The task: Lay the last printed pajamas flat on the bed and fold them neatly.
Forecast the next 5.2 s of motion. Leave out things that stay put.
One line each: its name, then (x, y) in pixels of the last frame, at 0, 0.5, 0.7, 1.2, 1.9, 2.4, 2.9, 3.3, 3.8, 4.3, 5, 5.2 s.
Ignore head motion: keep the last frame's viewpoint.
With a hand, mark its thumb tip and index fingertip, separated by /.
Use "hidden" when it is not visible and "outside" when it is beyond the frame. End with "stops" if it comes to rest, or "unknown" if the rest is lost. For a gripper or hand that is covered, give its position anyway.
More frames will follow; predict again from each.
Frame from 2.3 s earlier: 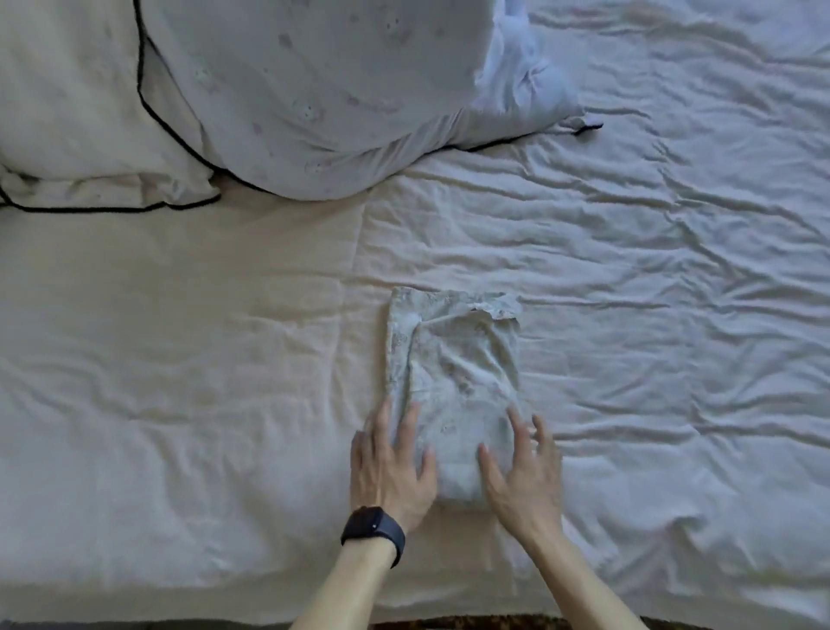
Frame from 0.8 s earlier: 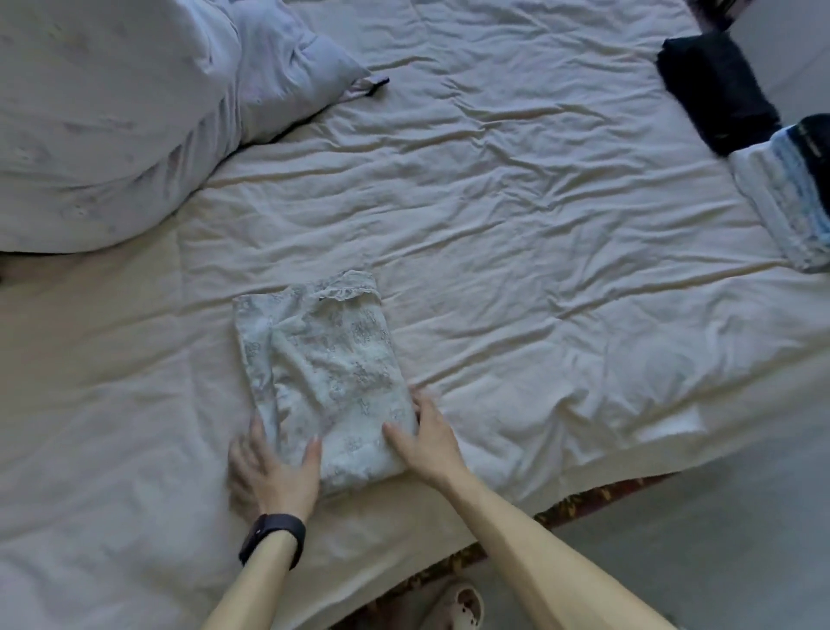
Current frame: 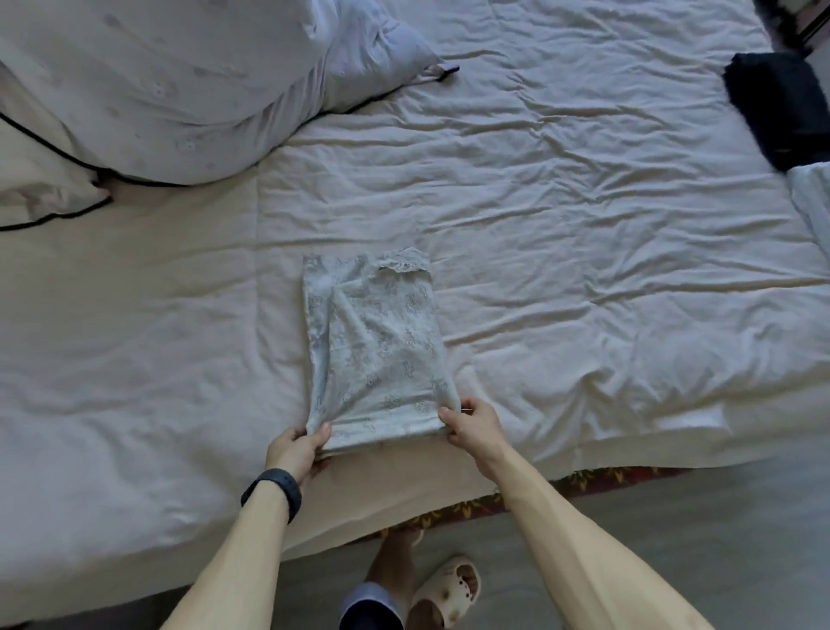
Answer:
pale printed pajamas: (377, 353) (377, 360) (384, 385) (404, 477) (398, 395) (393, 398) (390, 395) (384, 388) (391, 392) (392, 387) (393, 401) (393, 403)
left hand: (330, 427)/(323, 430) (327, 445)/(318, 440) (325, 473)/(310, 458) (325, 587)/(327, 568) (326, 372)/(329, 387) (321, 378)/(318, 389) (333, 369)/(329, 378) (431, 379)/(421, 340) (423, 386)/(391, 343) (405, 389)/(388, 348) (372, 394)/(335, 361) (337, 397)/(313, 373)
right hand: (440, 411)/(443, 412) (437, 418)/(448, 412) (457, 440)/(468, 421) (484, 531)/(481, 511) (447, 364)/(458, 381) (444, 352)/(446, 367) (437, 345)/(431, 342) (450, 372)/(423, 342) (448, 363)/(441, 357) (422, 370)/(423, 346) (423, 376)/(445, 345) (432, 375)/(461, 350)

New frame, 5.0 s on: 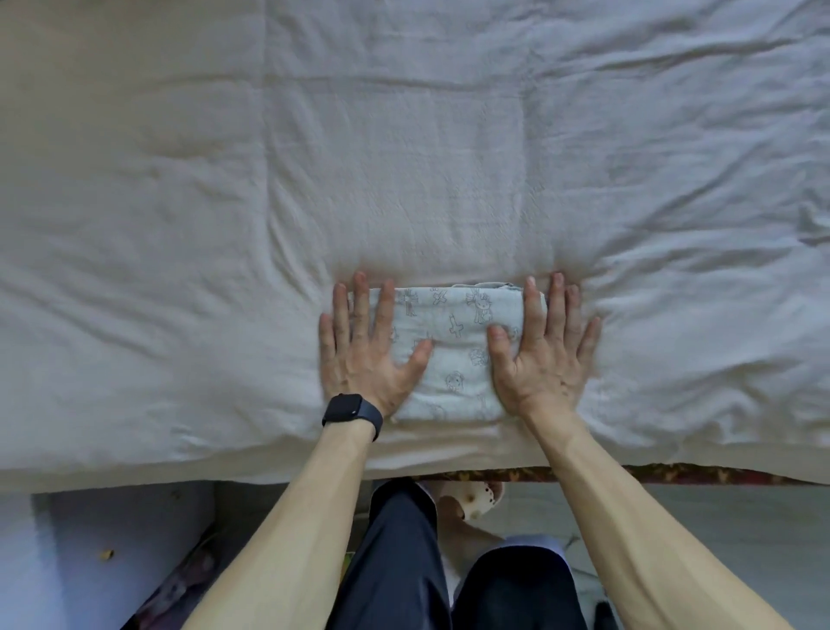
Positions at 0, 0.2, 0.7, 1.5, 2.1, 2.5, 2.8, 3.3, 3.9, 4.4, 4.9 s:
pale printed pajamas: (449, 352) (448, 360) (451, 359) (456, 358) outside hidden hidden hidden hidden hidden hidden
left hand: (421, 336)/(376, 281) (373, 339)/(344, 300) (359, 341)/(339, 339) (372, 323)/(360, 305) unknown
right hand: (496, 322)/(537, 279) (512, 331)/(562, 294) (529, 341)/(523, 322) (527, 335)/(531, 308) unknown

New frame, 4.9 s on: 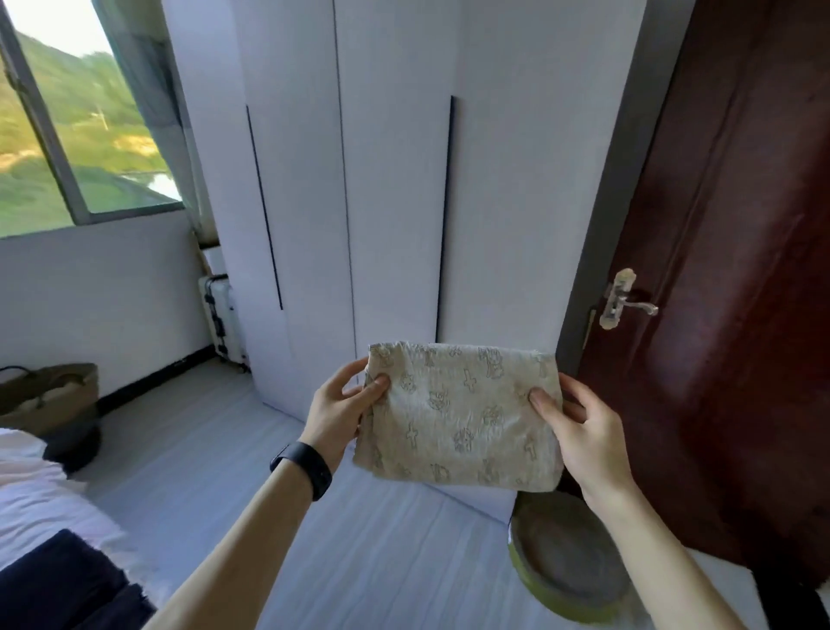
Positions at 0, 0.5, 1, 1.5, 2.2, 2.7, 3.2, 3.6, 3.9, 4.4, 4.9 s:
pale printed pajamas: (462, 416) (382, 427) (327, 427) (260, 398) (77, 433) (1, 488) (68, 529) (32, 591) (38, 600) (32, 610) (32, 610)
left hand: (386, 378)/(382, 361) (327, 413)/(316, 406) (279, 421)/(269, 421) (217, 399)/(204, 405) (24, 463)/(8, 469) outside (60, 562)/(66, 576) outside outside (38, 570)/(4, 605) (26, 591)/outside
right hand: (532, 397)/(538, 377) (421, 387)/(423, 375) (350, 384)/(351, 374) (273, 357)/(270, 352) (72, 382)/(62, 381) outside (7, 508)/outside outside outside (20, 565)/outside (11, 594)/outside

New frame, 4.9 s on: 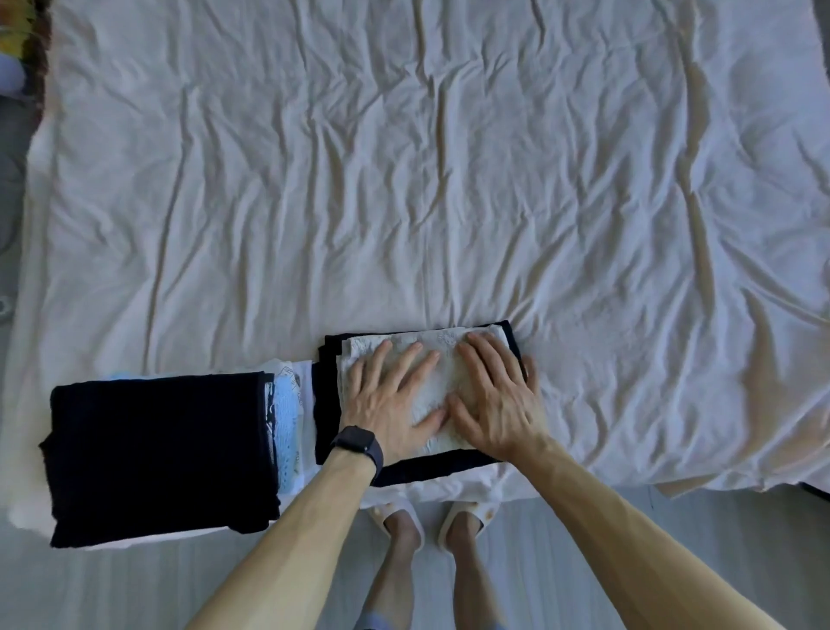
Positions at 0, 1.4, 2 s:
left hand: (442, 410)/(432, 354) (418, 415)/(422, 367) (454, 400)/(447, 352)
right hand: (452, 396)/(466, 346) (510, 405)/(502, 361) (480, 389)/(480, 344)

